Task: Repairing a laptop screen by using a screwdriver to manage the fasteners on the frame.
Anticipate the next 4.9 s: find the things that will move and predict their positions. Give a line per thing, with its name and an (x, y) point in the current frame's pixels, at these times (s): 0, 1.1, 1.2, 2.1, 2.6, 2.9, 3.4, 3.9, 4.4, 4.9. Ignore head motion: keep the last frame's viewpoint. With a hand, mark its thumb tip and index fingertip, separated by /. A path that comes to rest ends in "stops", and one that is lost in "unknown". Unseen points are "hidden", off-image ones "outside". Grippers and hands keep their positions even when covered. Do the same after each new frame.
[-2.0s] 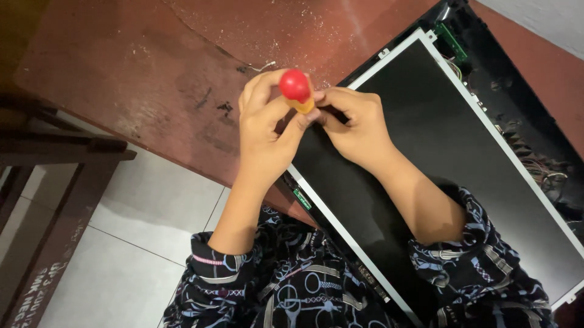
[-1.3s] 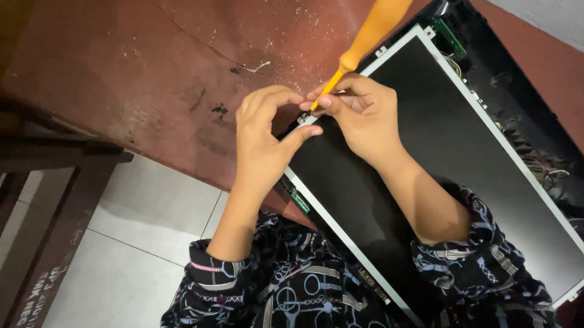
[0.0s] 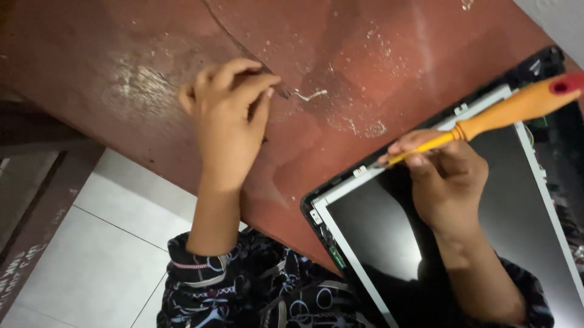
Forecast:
orange screwdriver with red cap: (484, 123) (467, 124) (467, 124) (471, 118) (486, 110) (482, 110) (482, 109) (479, 111) stops
tiny black screw: hidden hidden hidden (277, 105) (277, 105) (278, 100) (280, 97) (286, 103) (289, 105) (291, 103)
left hand: (270, 88)/(277, 78) (265, 139)/(262, 124) (266, 134)/(264, 125) (264, 77)/(277, 81) (258, 105)/(256, 99) (267, 104)/(266, 97) (261, 97)/(267, 92) (263, 102)/(277, 105) (262, 105)/(279, 101) (269, 107)/(290, 112)
right hand: (410, 157)/(410, 153) (411, 159)/(411, 152) (410, 158)/(413, 153) (413, 154)/(413, 149) (418, 145)/(414, 138) (416, 144)/(412, 138) (419, 144)/(415, 139) stops

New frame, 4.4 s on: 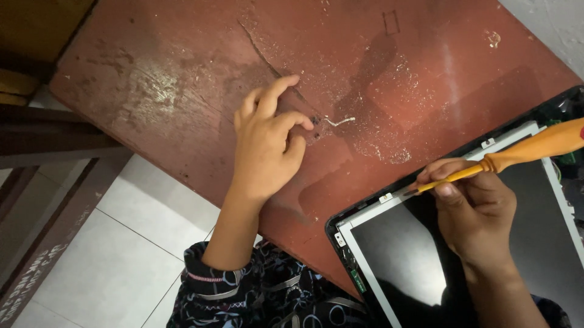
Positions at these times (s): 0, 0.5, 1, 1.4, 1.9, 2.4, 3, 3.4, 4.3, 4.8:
orange screwdriver with red cap: (506, 158) (505, 159) (507, 158) (529, 155) outside (497, 206) (469, 222) (490, 266) (426, 250) (414, 213)
laptop screen in black casing: (484, 266) (484, 266) (484, 266) (484, 266) (532, 317) outside outside stops
left hand: (291, 135)/(307, 132) (298, 137)/(317, 143) (293, 137)/(318, 134) (270, 150)/(304, 137) (418, 264)/(422, 216) outside/(359, 284) (491, 327)/(535, 274) (504, 307)/(521, 293) (422, 265)/(429, 252) (409, 239)/(411, 217)
right hand: (442, 186)/(441, 180) (440, 185)/(439, 181) (441, 185)/(438, 177) (451, 174)/(446, 170) (578, 158)/(583, 162) (420, 225)/(421, 231) (422, 240)/(418, 239) (417, 265)/(430, 209) (413, 254)/(417, 263) (407, 245)/(414, 242)

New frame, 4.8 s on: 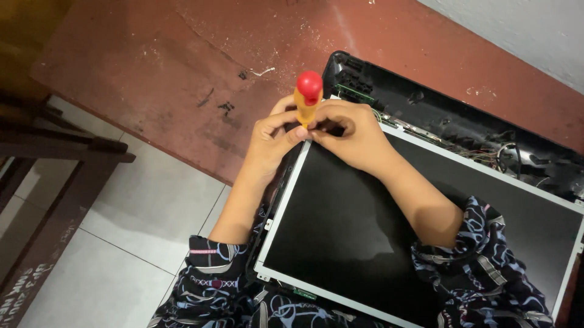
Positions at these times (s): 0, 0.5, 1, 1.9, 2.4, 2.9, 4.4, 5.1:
orange screwdriver with red cap: (307, 105) (316, 105) (316, 108) (318, 111) (321, 107) (322, 108) (322, 103) (317, 106)

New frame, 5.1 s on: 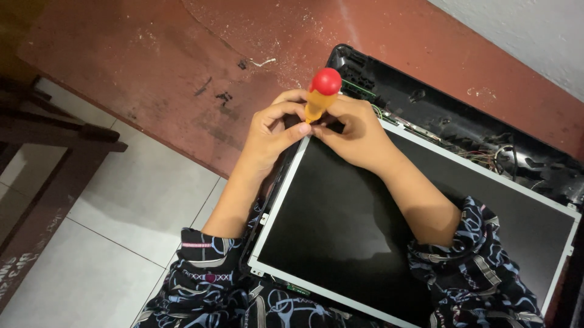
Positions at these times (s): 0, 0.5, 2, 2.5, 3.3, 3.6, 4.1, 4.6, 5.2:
orange screwdriver with red cap: (319, 98) (323, 99) (317, 98) (318, 93) (324, 101) (323, 98) (326, 93) (329, 88) (322, 90)
right hand: (307, 127)/(308, 119) (306, 126)/(306, 122) (337, 77)/(305, 65) (307, 95)/(327, 83) (329, 70)/(338, 75) (360, 97)/(326, 75) (332, 68)/(345, 71) (310, 92)/(338, 73) (322, 83)/(348, 46)

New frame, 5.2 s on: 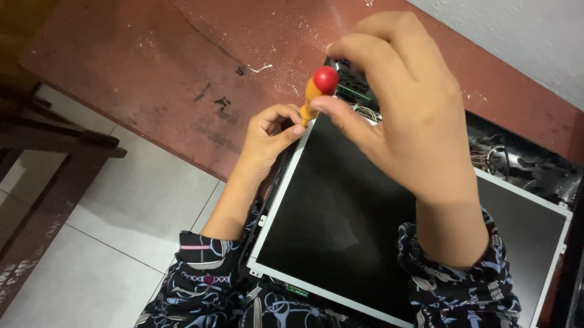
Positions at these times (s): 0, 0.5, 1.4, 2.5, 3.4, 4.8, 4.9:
orange screwdriver with red cap: (315, 95) (313, 107) (317, 99) (314, 103) (316, 102) (317, 103) (312, 107)
right hand: (312, 88)/(337, 53) (356, 104)/(304, 97) (314, 79)/(330, 76) (337, 89)/(317, 93) (330, 84)/(327, 71) (314, 113)/(323, 94) (324, 89)/(322, 99)

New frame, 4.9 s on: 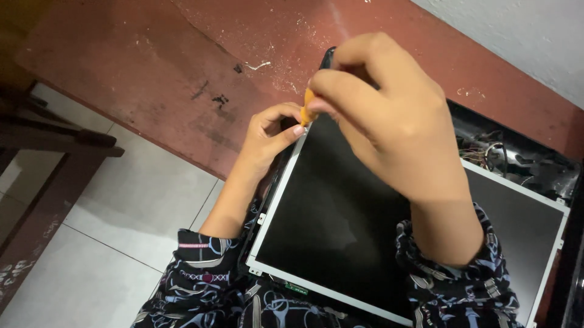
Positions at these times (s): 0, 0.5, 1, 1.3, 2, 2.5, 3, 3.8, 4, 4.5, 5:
orange screwdriver with red cap: (309, 104) (315, 102) (315, 102) (316, 109) (311, 102) (319, 100) (314, 99) (314, 102) (314, 97) (319, 104) (324, 116)
right hand: (322, 85)/(319, 95) (313, 100)/(329, 91) (343, 93)/(321, 86) (373, 103)/(317, 94) (341, 99)/(319, 96) (316, 96)/(328, 77) (311, 99)/(314, 63) (323, 91)/(321, 84) (340, 105)/(316, 59) (333, 118)/(321, 55) (300, 135)/(311, 121)

